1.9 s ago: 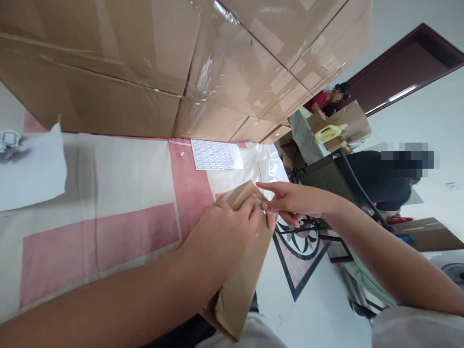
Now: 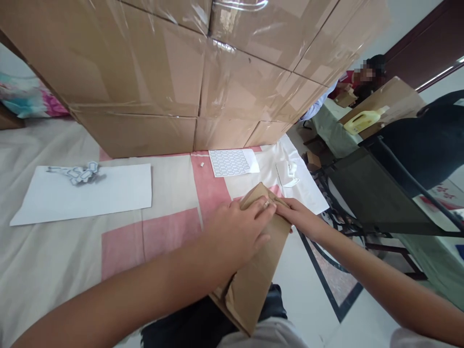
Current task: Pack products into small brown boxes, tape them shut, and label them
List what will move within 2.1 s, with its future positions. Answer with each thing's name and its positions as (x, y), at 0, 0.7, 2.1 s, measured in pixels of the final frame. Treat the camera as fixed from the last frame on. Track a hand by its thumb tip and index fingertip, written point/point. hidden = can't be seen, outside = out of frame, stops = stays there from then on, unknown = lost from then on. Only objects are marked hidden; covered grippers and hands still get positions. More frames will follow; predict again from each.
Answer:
small brown cardboard box: (252, 257) (182, 214) (173, 228)
sheet of label stickers: (233, 162) (233, 162) (226, 177)
left hand: (263, 232)/(269, 206) (179, 260)/(204, 228) (250, 181)/(242, 174)
right hand: (267, 204)/(265, 216) (258, 179)/(258, 167) (251, 174)/(249, 176)

